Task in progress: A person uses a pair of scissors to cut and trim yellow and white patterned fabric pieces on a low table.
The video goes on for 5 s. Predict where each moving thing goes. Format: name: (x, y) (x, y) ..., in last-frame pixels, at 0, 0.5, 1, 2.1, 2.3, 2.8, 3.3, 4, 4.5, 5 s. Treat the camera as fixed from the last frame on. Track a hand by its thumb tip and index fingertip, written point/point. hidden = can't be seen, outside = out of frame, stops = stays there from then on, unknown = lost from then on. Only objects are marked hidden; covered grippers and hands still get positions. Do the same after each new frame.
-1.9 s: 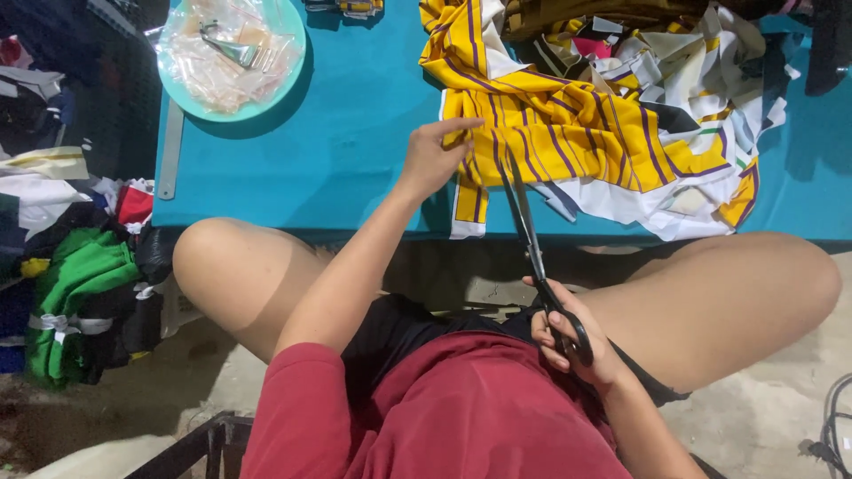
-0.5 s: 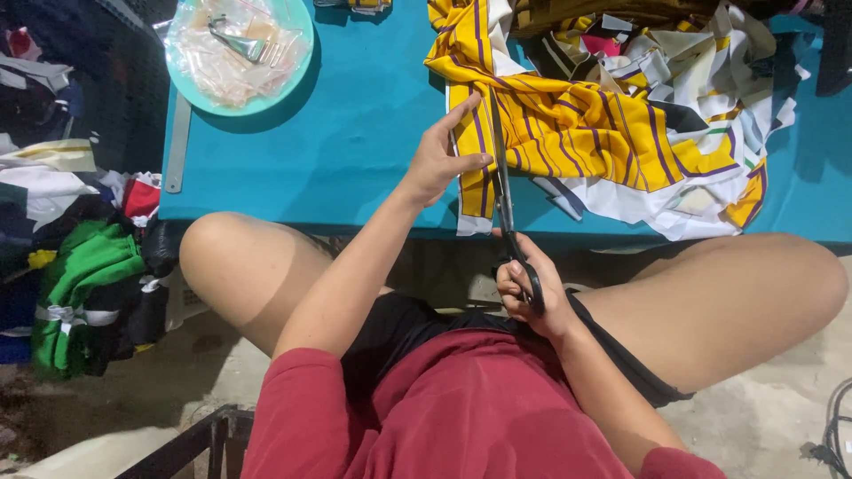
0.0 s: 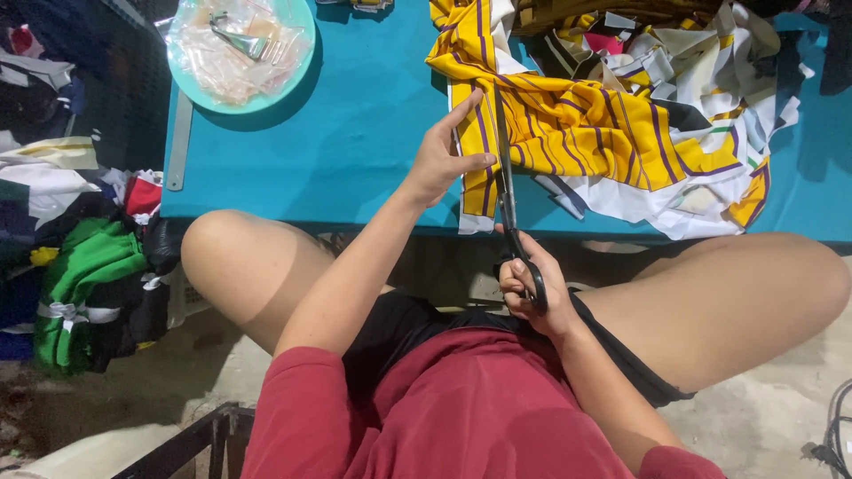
large black scissors: (509, 213) (509, 214) (508, 217) (510, 211) (509, 211) (508, 211) (507, 220) (655, 174) (621, 99) (795, 85)
yellow fabric with purple stripes: (549, 117) (549, 117) (547, 118) (548, 121) (548, 122) (549, 121) (549, 122) (536, 127) (541, 129) (573, 124)
left hand: (497, 159)/(481, 93) (493, 161)/(486, 96) (483, 136)/(479, 97) (492, 167)/(483, 98) (491, 167)/(482, 97) (492, 168)/(482, 98) (474, 136)/(472, 96) (453, 156)/(454, 129) (481, 155)/(492, 131) (491, 156)/(485, 114)
right hand: (514, 258)/(496, 228) (508, 265)/(497, 228) (506, 274)/(498, 233) (516, 256)/(496, 223) (512, 257)/(495, 222) (506, 260)/(495, 225) (503, 273)/(502, 231) (618, 244)/(677, 183) (615, 161)/(645, 121) (728, 110)/(786, 94)

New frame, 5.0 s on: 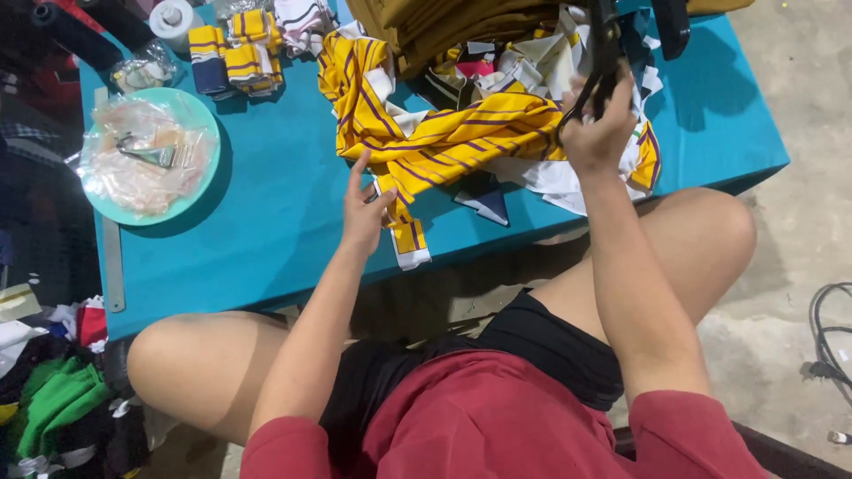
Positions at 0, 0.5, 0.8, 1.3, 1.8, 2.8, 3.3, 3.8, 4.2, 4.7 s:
large black scissors: (603, 56) (470, 124) (473, 109) (475, 108) (500, 92) (468, 120) (474, 101) (500, 91) (447, 129) (443, 136)
yellow fabric with purple stripes: (446, 140) (419, 141) (414, 152) (414, 161) (420, 157) (412, 145) (424, 123) (423, 127) (422, 132) (420, 138)
left hand: (390, 188)/(371, 153) (360, 191)/(346, 154) (332, 178)/(348, 180) (338, 141)/(333, 136) (361, 125)/(335, 99) (330, 167)/(344, 159) (354, 125)/(342, 119) (390, 174)/(381, 173) (391, 153)/(377, 147) (396, 204)/(385, 174)
right hand: (565, 90)/(598, 65) (493, 173)/(492, 124) (490, 160)/(501, 122) (487, 158)/(502, 122) (488, 143)/(510, 103) (477, 163)/(491, 121) (488, 152)/(494, 109) (482, 141)/(502, 106) (459, 171)/(468, 135) (455, 178)/(465, 139)

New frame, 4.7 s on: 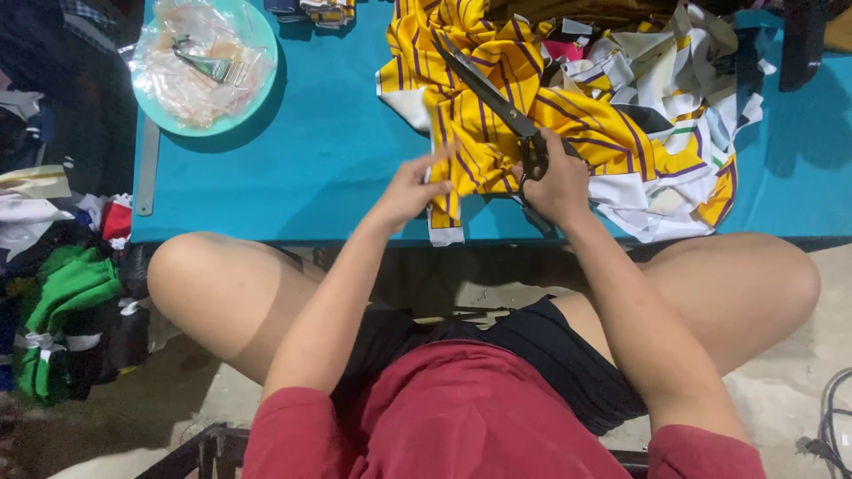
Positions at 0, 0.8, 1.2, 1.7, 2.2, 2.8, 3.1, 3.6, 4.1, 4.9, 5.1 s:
large black scissors: (516, 121) (522, 118) (519, 116) (532, 102) (519, 140) (508, 246) (510, 239) (510, 251) (501, 257) (499, 261) (492, 245)
left hand: (449, 178)/(446, 144) (449, 181)/(468, 171) (454, 184)/(468, 183) (426, 172)/(450, 157) (428, 156)/(441, 139) (452, 175)/(459, 162) (447, 160)/(448, 136) (453, 193)/(462, 191) (440, 146)/(446, 126) (460, 178)/(456, 124) (470, 191)/(460, 122)
right hand: (516, 167)/(538, 130) (518, 170)/(543, 132) (520, 170)/(543, 131) (521, 157)/(547, 122) (508, 197)/(523, 163) (532, 292)/(503, 246) (537, 286)/(504, 246) (535, 295)/(505, 256) (545, 307)/(506, 271) (539, 305)/(498, 268) (520, 305)/(494, 255)

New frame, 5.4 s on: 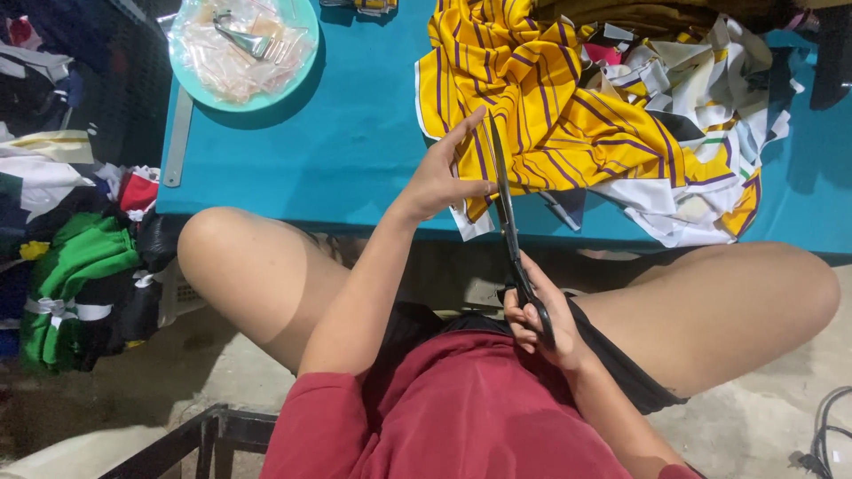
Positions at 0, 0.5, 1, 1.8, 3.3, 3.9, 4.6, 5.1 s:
left hand: (492, 190)/(484, 113) (494, 192)/(483, 113) (494, 195)/(482, 114) (468, 137)/(477, 113) (490, 185)/(473, 103) (488, 189)/(472, 105) (466, 147)/(470, 108) (476, 177)/(473, 103)
right hand: (525, 308)/(508, 248) (518, 298)/(509, 248) stops

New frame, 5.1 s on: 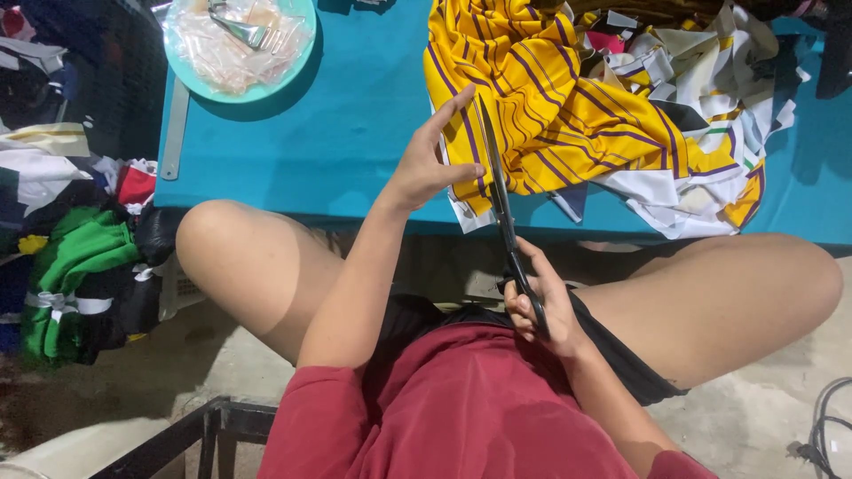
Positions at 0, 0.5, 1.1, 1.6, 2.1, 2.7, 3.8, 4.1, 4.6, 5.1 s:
large black scissors: (506, 220) (503, 216) (506, 217) (505, 218) (505, 218) (553, 247) (552, 98) (623, 67) (667, 130) (625, 92)
yellow fabric with purple stripes: (541, 104) (541, 102) (540, 103) (539, 103) (539, 103) (537, 106) (519, 109) (526, 93) (532, 105) (541, 104)
left hand: (479, 171)/(476, 97) (484, 173)/(474, 94) (488, 176)/(476, 96) (487, 179)/(475, 98) (487, 181)/(475, 99) (441, 121)/(446, 102) (448, 158)/(473, 116) (455, 159)/(474, 136) (439, 183)/(455, 166) (479, 104)/(476, 73)
right hand: (516, 297)/(509, 239) (506, 292)/(507, 238) (511, 295)/(509, 239) (504, 291)/(509, 236) (505, 290)/(509, 237) (559, 316)/(566, 254) (578, 157)/(585, 107) (630, 133)/(652, 77) (657, 184)/(701, 181) (610, 155)/(651, 106)

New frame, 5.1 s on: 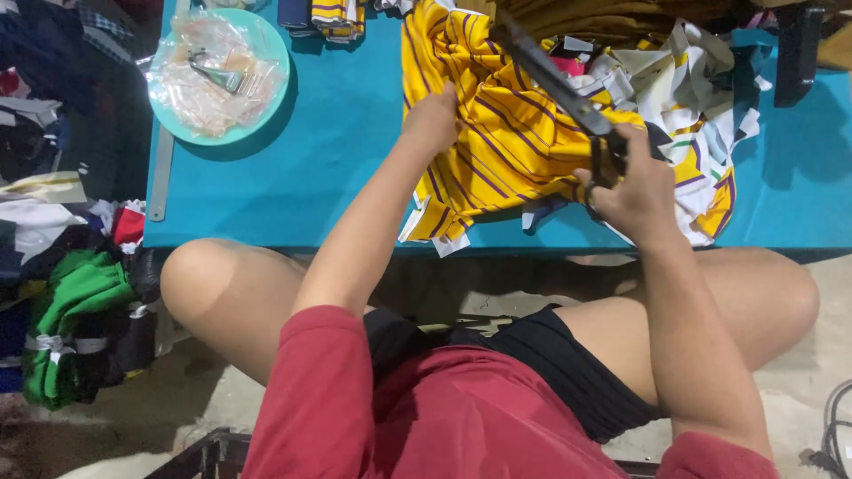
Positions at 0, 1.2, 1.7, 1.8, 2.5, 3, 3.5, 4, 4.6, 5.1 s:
large black scissors: (588, 117) (584, 90) (587, 104) (564, 105) (530, 130) (538, 125) (567, 121) (541, 138) (536, 128) (553, 142)
yellow fabric with purple stripes: (513, 130) (498, 121) (500, 137) (499, 134) (489, 129) (490, 134) (493, 137) (495, 132) (494, 136) (496, 142)
left hand: (455, 132)/(450, 102) (428, 181)/(429, 137) (438, 198)/(451, 172) (434, 206)/(456, 179) (418, 132)/(434, 104) (421, 156)/(441, 128) (401, 154)/(429, 147) (408, 152)/(428, 149) (396, 157)/(416, 143) (411, 179)/(431, 183)
right hand: (580, 177)/(614, 129) (567, 154)/(598, 117) (559, 155)/(591, 121) (544, 160)/(572, 126) (518, 179)/(540, 143) (523, 177)/(549, 146) (549, 168)/(563, 141) (530, 188)/(547, 153) (520, 205)/(534, 150) (545, 201)/(545, 171)

